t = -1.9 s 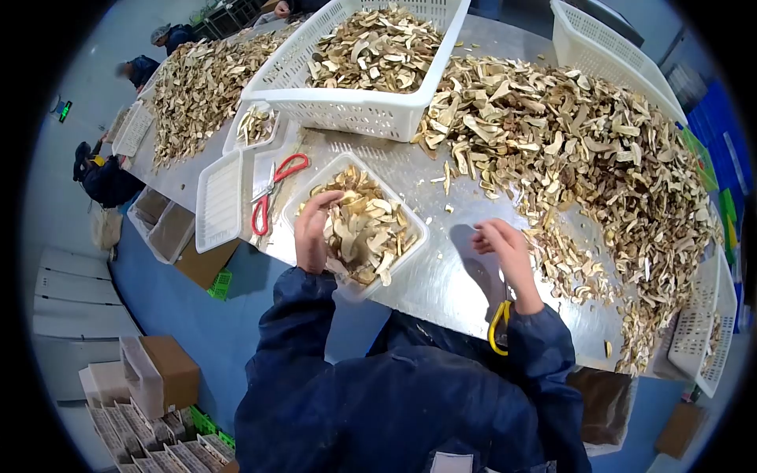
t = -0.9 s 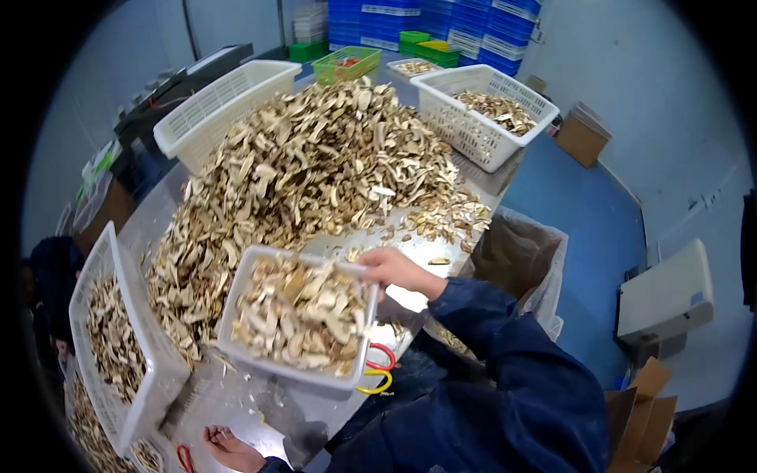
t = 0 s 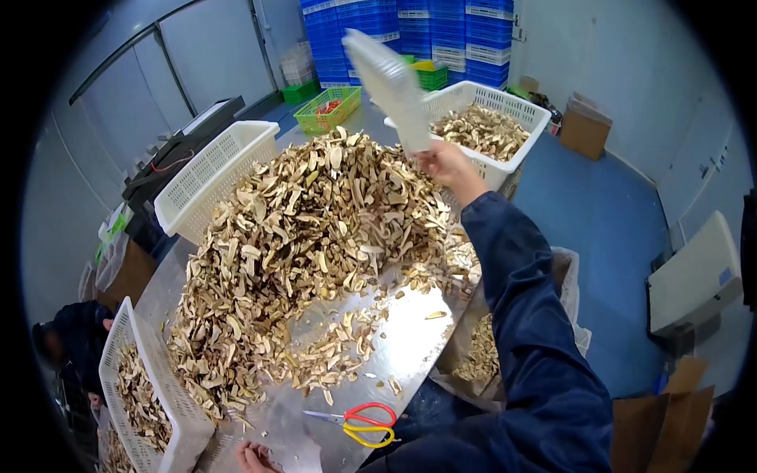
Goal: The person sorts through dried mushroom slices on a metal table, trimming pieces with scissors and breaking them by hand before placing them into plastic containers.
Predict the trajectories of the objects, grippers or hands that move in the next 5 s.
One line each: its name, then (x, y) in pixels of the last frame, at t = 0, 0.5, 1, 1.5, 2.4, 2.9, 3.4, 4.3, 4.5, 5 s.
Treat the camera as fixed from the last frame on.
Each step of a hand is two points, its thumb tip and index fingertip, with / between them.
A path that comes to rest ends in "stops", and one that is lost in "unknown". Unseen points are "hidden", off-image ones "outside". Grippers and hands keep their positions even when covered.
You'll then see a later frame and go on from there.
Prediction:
translucent white plastic tray: (388, 90) (278, 462) (251, 466) stops
scissors with red and yellow handles: (352, 422) (352, 422) (331, 432) (352, 419) (408, 332) (410, 332) stops
left hand: (248, 449)/(244, 441) outside/(396, 469) (352, 462)/(355, 452) (320, 372)/(313, 364) (334, 370)/(332, 359) (314, 365)/(313, 354) (344, 381)/(338, 376) (355, 335)/(349, 320) (277, 355)/(270, 339) (287, 375)/(292, 360)
right hand: (420, 145)/(414, 142) (303, 421)/(296, 421) (341, 427)/(334, 419) (374, 421)/(353, 405) (402, 338)/(400, 322) stops

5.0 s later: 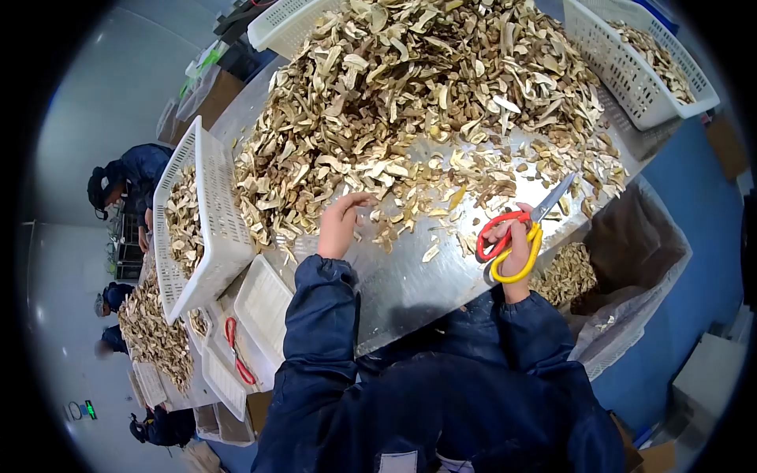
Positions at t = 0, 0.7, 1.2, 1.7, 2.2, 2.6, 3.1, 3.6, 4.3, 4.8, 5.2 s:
scissors with red and yellow handles: (528, 225) (526, 223) (523, 218) (461, 294) (446, 307) (446, 308) (458, 297) (463, 297) (456, 299) (441, 312) (469, 298)
broad pale mushroom slice: hidden (401, 208) (397, 196) (404, 241) (411, 275) (359, 258) hidden hidden hidden hidden hidden
small pale mushroom piece: hidden hidden hidden hidden hidden hidden (398, 225) (409, 256) (405, 264) (386, 270) hidden
cream mushroom slice: hidden hidden hidden hidden hidden (391, 239) (391, 239) (391, 239) (391, 239) (391, 239) (409, 238)
left hand: (354, 214)/(367, 197) (372, 217)/(373, 211) (402, 206)/(391, 190) (403, 248)/(410, 246) (410, 275)/(420, 275) (358, 232)/(363, 232) (398, 230)/(390, 221) (407, 264)/(410, 256) (401, 268)/(406, 257) (382, 269)/(388, 271) (411, 249)/(414, 240)
right hand: (516, 221)/(517, 205) (515, 220)/(515, 204) (511, 218)/(511, 201) (442, 314)/(462, 267) (433, 323)/(443, 297) (455, 293)/(425, 317) (461, 294)/(439, 303) (446, 319)/(470, 273) (442, 315)/(458, 280) (426, 329)/(439, 309) (453, 312)/(461, 296)

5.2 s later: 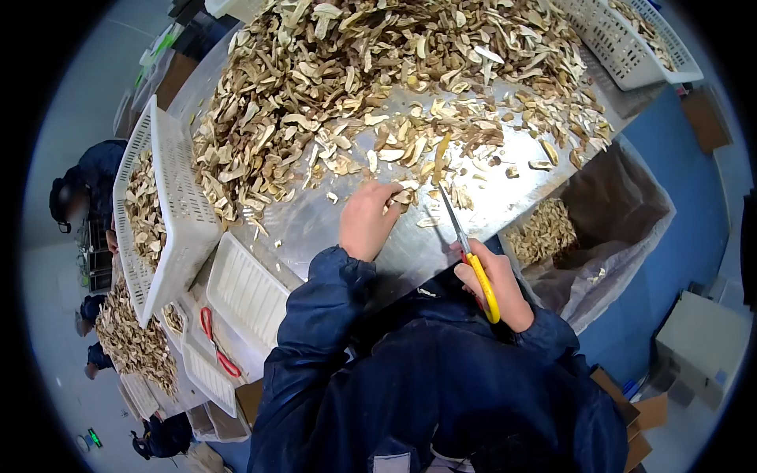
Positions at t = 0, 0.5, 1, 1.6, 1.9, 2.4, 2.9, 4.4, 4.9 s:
scissors with red and yellow handles: (468, 253) (471, 251) (460, 256) (456, 263) (455, 266) (465, 285) (485, 254) (472, 244) (457, 233)
cream mushroom slice: (405, 186) (406, 175) (407, 198) (413, 214) (407, 219) (333, 213) hidden hidden hidden
left hand: (397, 204)/(399, 194) (399, 197)/(401, 189) (400, 203)/(411, 192) (408, 222)/(411, 225) (410, 228)/(414, 234) (323, 196)/(333, 185) (419, 208)/(414, 192) (248, 287)/(237, 280) (365, 220)/(364, 208)
right hand: (453, 269)/(458, 252) (454, 264)/(459, 250) (446, 278)/(461, 235) (441, 286)/(454, 251) (442, 287)/(453, 249) (463, 281)/(457, 304) (483, 252)/(468, 263) (473, 236)/(452, 252) (453, 234)/(437, 238)

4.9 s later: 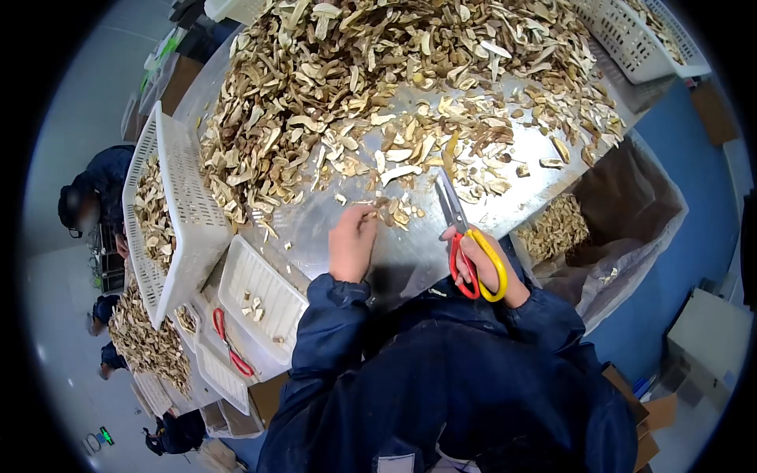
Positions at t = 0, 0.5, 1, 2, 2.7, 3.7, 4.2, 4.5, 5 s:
scissors with red and yellow handles: (466, 235) (468, 233) (466, 233) (467, 233) (468, 232) (450, 258) (480, 220) (490, 218) (492, 217)
handful of small mushroom pieces: hidden hidden hidden hidden (416, 153) (396, 211) (352, 213) (378, 193) (422, 159)
left hand: (373, 222)/(372, 210) (411, 220)/(400, 207) (384, 212)/(383, 213) (384, 179)/(391, 178) (424, 161)/(410, 145) (401, 217)/(399, 203) (339, 195)/(346, 204) (435, 180)/(424, 169) (425, 168)/(427, 156)
right hand: (462, 236)/(446, 240) (464, 230)/(449, 238) (462, 232)/(448, 240) (463, 231)/(448, 240) (463, 233)/(448, 240) (437, 275)/(435, 258) (496, 214)/(455, 211) (499, 219)/(467, 206) (498, 219)/(466, 207)

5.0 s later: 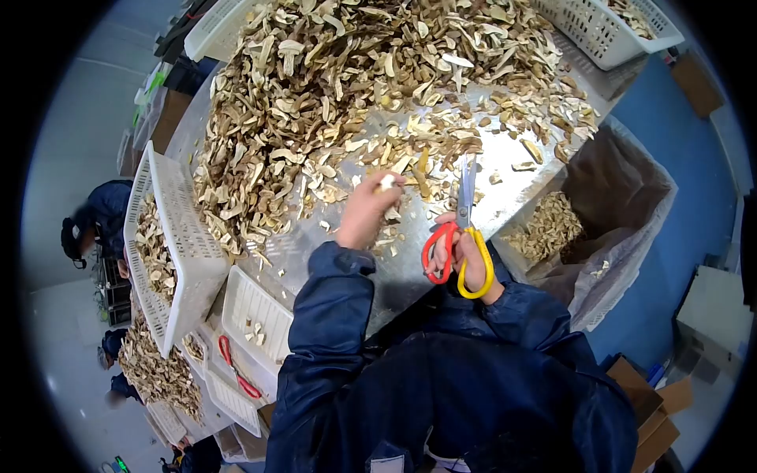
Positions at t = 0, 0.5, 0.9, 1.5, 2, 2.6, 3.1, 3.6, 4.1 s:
handful of small mushroom pieces: (388, 182) (353, 208) (399, 166) (268, 327) (254, 332) stops
handful of white mushroom pieces: hidden hidden hidden hidden hidden (311, 186) (307, 188) (302, 190) (345, 179)
left hand: (396, 188)/(397, 177) (349, 186)/(358, 176) (400, 172)/(393, 163) (260, 319)/(247, 305) (342, 197)/(333, 188) (326, 190)/(314, 191) (331, 174)/(326, 169) (297, 188)/(302, 186) (356, 186)/(356, 190)

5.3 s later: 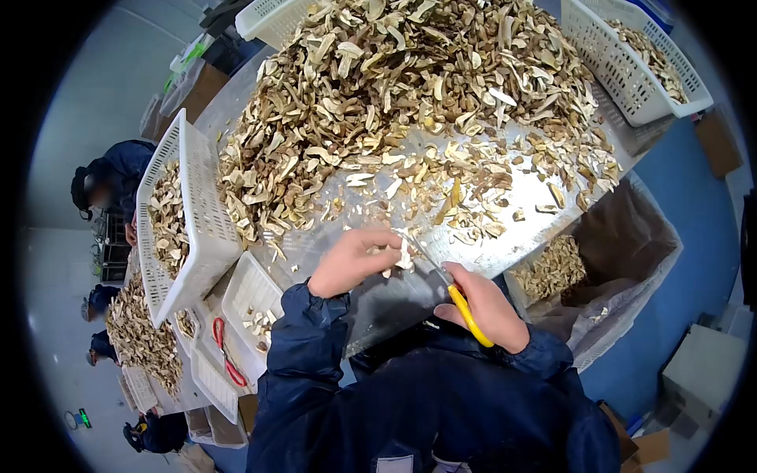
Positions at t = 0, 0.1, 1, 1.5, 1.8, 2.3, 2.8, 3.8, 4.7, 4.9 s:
scissors with red and yellow handles: (451, 287) (448, 291) (459, 263) (461, 262) (463, 261) (465, 260) (462, 260) (451, 281) (441, 293) (439, 292)
handful of white mushroom pieces: (403, 255) (405, 264) (385, 218) (375, 197) (263, 309) (264, 319) stops
long white mushroom slice: hidden hidden hidden hidden hidden hidden (396, 188) (380, 251) (384, 284) (381, 287)
left hand: (397, 255)/(402, 252) (398, 264)/(400, 261) (353, 188)/(347, 177) (384, 201)/(372, 199) (271, 303)/(257, 293) (412, 185)/(416, 161) (390, 201)/(394, 180) (379, 229)/(393, 215) (403, 250)/(413, 262) (403, 255)/(411, 269)
right hand: (436, 311)/(447, 268) (433, 312)/(442, 278) (455, 271)/(441, 262) (456, 268)/(442, 261) (458, 266)/(444, 259) (458, 269)/(445, 261) (455, 269)/(443, 262) (434, 299)/(446, 275) (424, 309)/(436, 277) (422, 310)/(435, 287)

